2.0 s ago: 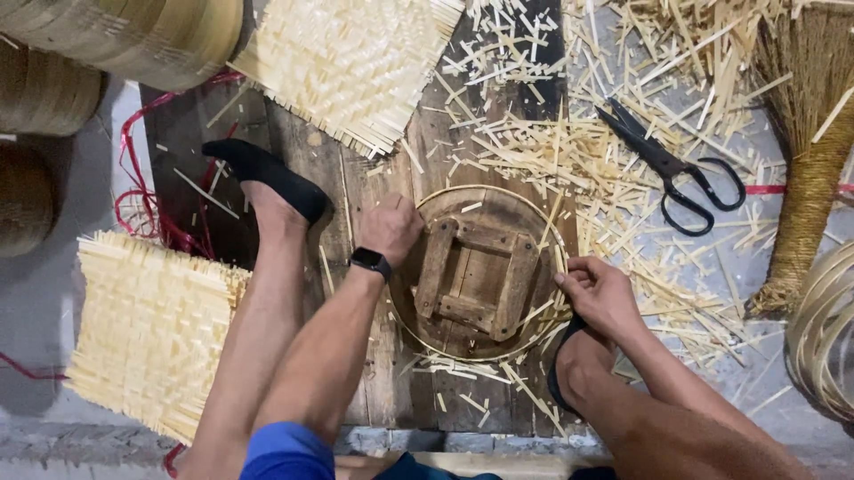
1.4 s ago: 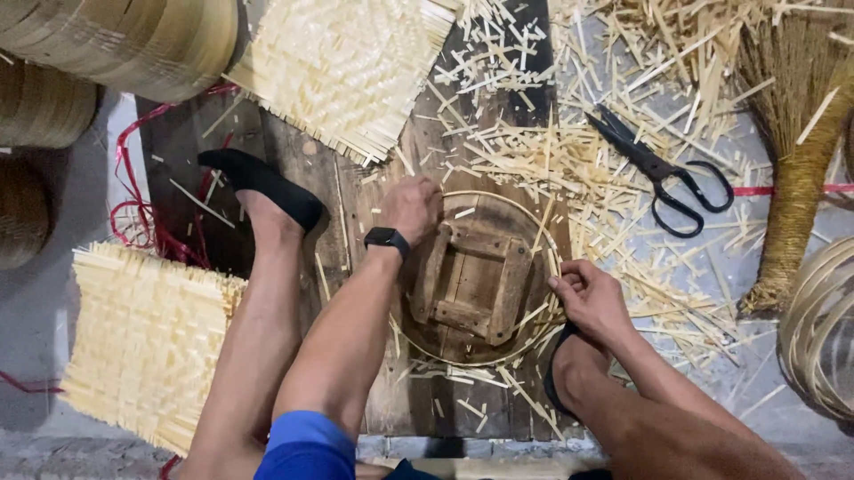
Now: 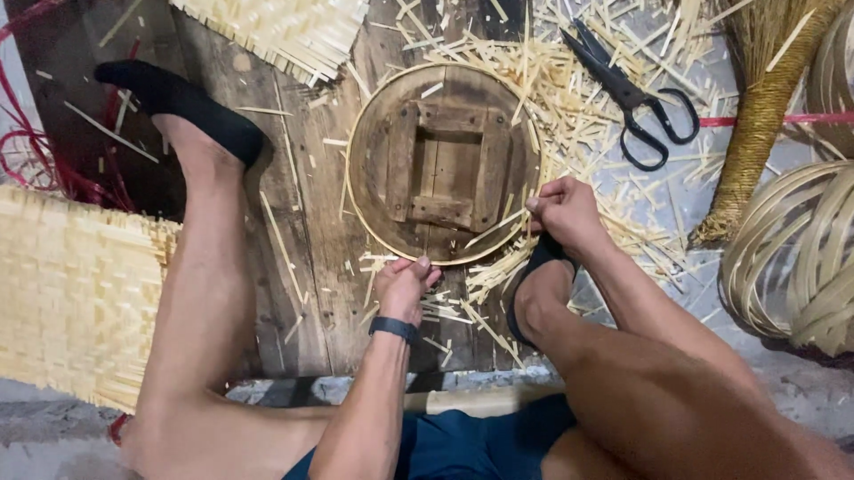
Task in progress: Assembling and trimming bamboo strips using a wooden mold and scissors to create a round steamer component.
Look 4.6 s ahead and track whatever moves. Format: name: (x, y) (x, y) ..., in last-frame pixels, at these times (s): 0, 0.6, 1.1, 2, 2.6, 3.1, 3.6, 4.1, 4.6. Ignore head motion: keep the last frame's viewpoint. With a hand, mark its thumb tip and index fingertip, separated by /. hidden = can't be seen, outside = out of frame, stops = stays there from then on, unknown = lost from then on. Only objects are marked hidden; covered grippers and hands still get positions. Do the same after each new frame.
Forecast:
round wooden mold: (446, 164) (470, 156) (560, 237) (509, 230) (492, 218) (474, 205) (452, 190) (426, 171) hidden
round woven bamboo tray: (446, 164) (449, 159) (358, 152) outside outside stops
woven bamboo mat: (283, 7) (283, 7) (283, 7) (283, 7) outside (441, 158) (450, 165) (503, 160) (425, 159)
left hand: (424, 262)/(424, 262) (423, 260)/(382, 227) (261, 182)/(277, 179) outside (294, 69)/(295, 68) (329, 195)/(329, 186) (362, 213)/(354, 200) (468, 269)/(473, 264) (352, 206)/(340, 207)
right hand: (531, 201)/(541, 198) (504, 147)/(484, 141) (617, 217)/(580, 212) (589, 242)/(584, 226) (563, 231)/(568, 210) (631, 135)/(576, 144) (474, 204)/(475, 157) (465, 229)/(464, 181) (440, 230)/(434, 178)

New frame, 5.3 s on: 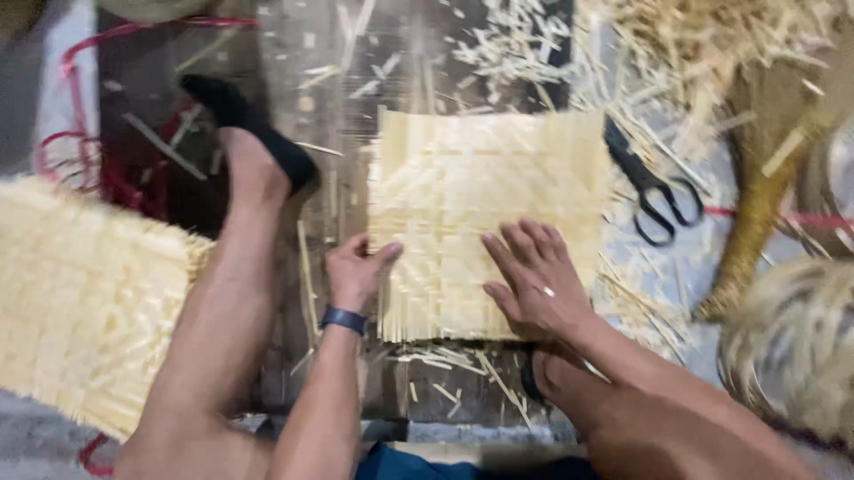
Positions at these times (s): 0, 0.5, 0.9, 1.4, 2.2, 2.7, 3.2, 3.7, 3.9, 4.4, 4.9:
bamboo hoop: hidden hidden outside outside (582, 321) (528, 253) (492, 223) (489, 202) (501, 177) (507, 192) (486, 211)
left hand: (399, 248)/(383, 240) (403, 240)/(374, 232) (372, 237)/(311, 220) (336, 240)/(302, 215) (415, 228)/(428, 268) (356, 206)/(367, 237) (393, 227)/(384, 212) (370, 206)/(370, 199) (364, 165)/(345, 151) (382, 214)/(378, 199) (393, 231)/(385, 216)
right hand: (489, 282)/(491, 232) outside outside outside (789, 232)/(749, 311) (716, 234)/(677, 270) (592, 223)/(596, 192) (608, 199)/(611, 188) (589, 194)/(669, 137) (630, 194)/(616, 183) (585, 216)/(592, 207)

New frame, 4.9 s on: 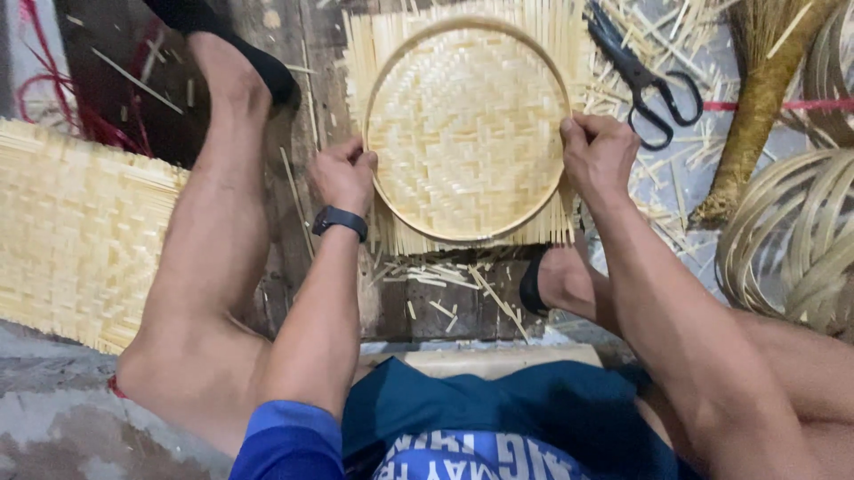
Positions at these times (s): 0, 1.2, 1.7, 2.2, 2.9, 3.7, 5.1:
woven bamboo mat: (466, 127) (466, 127) (488, 106) (487, 137) (479, 149) (459, 94) (485, 153)
bamboo hoop: (467, 129) (464, 136) (481, 104) (484, 136) (479, 150) (458, 97) (483, 150)
left hand: (373, 158)/(364, 143) (373, 152)/(357, 143) outside (458, 32)/(444, 64) (408, 41)/(392, 86) (327, 68)/(334, 100) (481, 65)/(462, 41)
right hand: (568, 122)/(575, 113) (561, 130)/(568, 123) (439, 218)/(429, 163) (502, 21)/(503, 38) (545, 46)/(545, 87) outside/(677, 8) (637, 140)/(665, 119)

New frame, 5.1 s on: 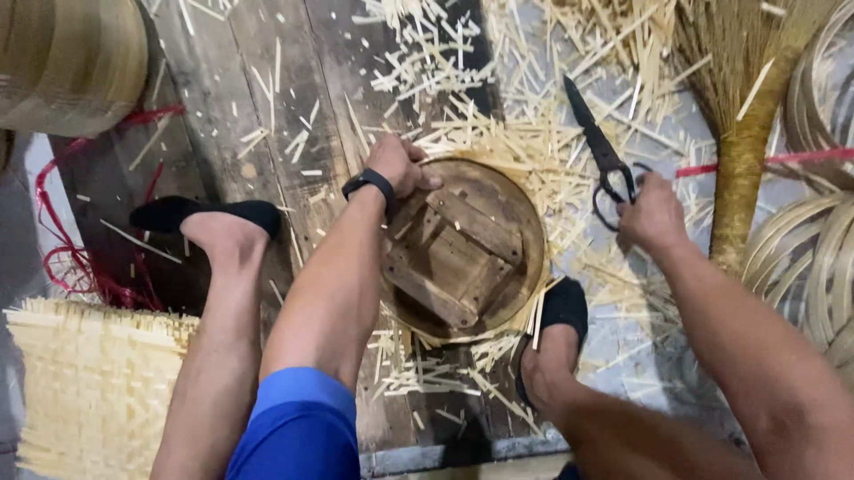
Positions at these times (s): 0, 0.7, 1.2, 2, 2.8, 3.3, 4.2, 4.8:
round wooden mold: (460, 249) (447, 250) (447, 251) (447, 255) (449, 261) (446, 263) (440, 269) (441, 272)
woven bamboo mat: (463, 252) (448, 248) (447, 250) (447, 254) (448, 260) (445, 262) (440, 268) (441, 271)
bamboo hoop: (460, 249) (448, 248) (447, 250) (447, 254) (448, 260) (445, 262) (440, 268) (441, 271)
large black scissors: (606, 157) (560, 231) (557, 208) (581, 248) (567, 205) (557, 205) (543, 207) (554, 205)
left hand: (439, 182)/(421, 159) (505, 215)/(412, 199) (500, 226)/(415, 198) (505, 233)/(416, 202) (505, 271)/(444, 202) (496, 293)/(465, 210) (485, 311)/(465, 239) (482, 280)/(417, 254)
right hand: (619, 212)/(645, 186) (566, 265)/(606, 256) (567, 234)/(599, 227) (591, 273)/(617, 277) (600, 213)/(620, 213) (584, 225)/(601, 214) (569, 225)/(588, 219) (581, 219)/(605, 212)

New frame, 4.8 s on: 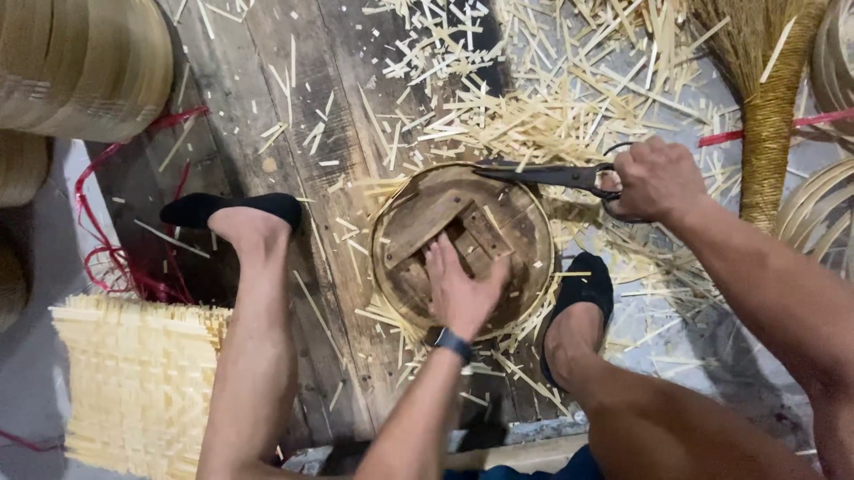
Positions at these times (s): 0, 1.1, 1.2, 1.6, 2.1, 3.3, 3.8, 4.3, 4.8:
large black scissors: (576, 177) (561, 191) (572, 187) (573, 179) (567, 187) (548, 195) (530, 188) (522, 181) (517, 179)
left hand: (503, 256)/(436, 234) (519, 263)/(453, 227) (522, 268)/(458, 228) (507, 301)/(466, 241) (484, 324)/(476, 257) (527, 264)/(449, 214) (520, 289)/(468, 214) (502, 311)/(489, 223) (518, 249)/(445, 229)
right hand: (606, 189)/(632, 181) (587, 209)/(611, 197) (600, 202)/(615, 190) (600, 191)/(612, 178) (592, 187)/(614, 189) (569, 213)/(592, 184) (551, 200)/(582, 180) (559, 187)/(581, 183) (544, 198)/(567, 177)

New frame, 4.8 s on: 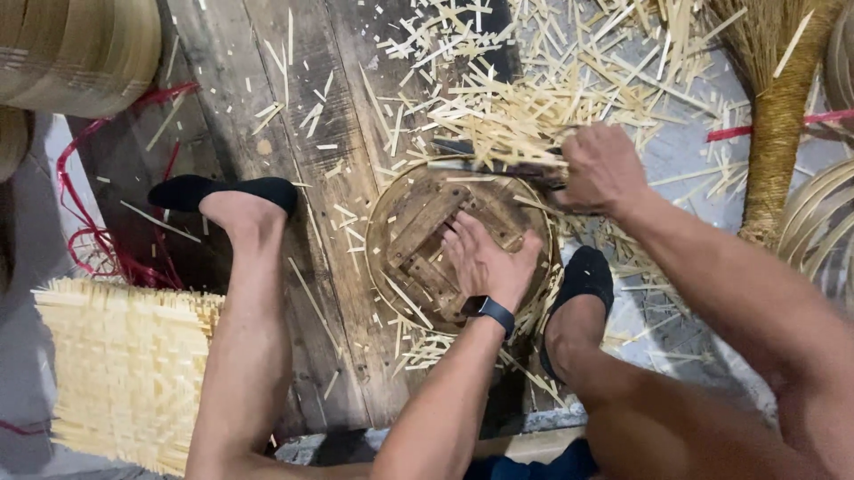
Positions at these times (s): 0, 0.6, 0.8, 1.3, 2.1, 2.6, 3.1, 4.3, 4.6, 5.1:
round wooden mold: (460, 245) (467, 238) (469, 241) (471, 246) (484, 248) (469, 246) (475, 235) (466, 210) (607, 208) (624, 205)
woven bamboo mat: (460, 245) hidden hidden hidden hidden hidden hidden (416, 216) (417, 240) outside
bamboo hoop: (460, 245) (467, 238) (469, 241) (471, 246) (483, 248) (469, 246) (476, 235) (416, 216) (417, 240) outside
large black scissors: (534, 163) (586, 163) (575, 163) (643, 137) (636, 134) (636, 134) (636, 134) (636, 134) hidden hidden
left hand: (532, 235)/(457, 213) (525, 292)/(489, 225) (524, 297)/(494, 227) (516, 310)/(500, 246) (481, 150)/(461, 161) (396, 200)/(393, 200) (395, 263)/(392, 268) (392, 308)/(369, 264) (386, 307)/(399, 305) (424, 157)/(440, 176)
right hand: (560, 184)/(585, 162) (616, 186)/(636, 177) (597, 186)/(629, 166) (650, 176)/(683, 167) (554, 212)/(561, 218) (551, 244)/(563, 231) (558, 240)/(568, 229) (499, 234)/(481, 218) (653, 206)/(600, 188) (698, 217)/(653, 176)

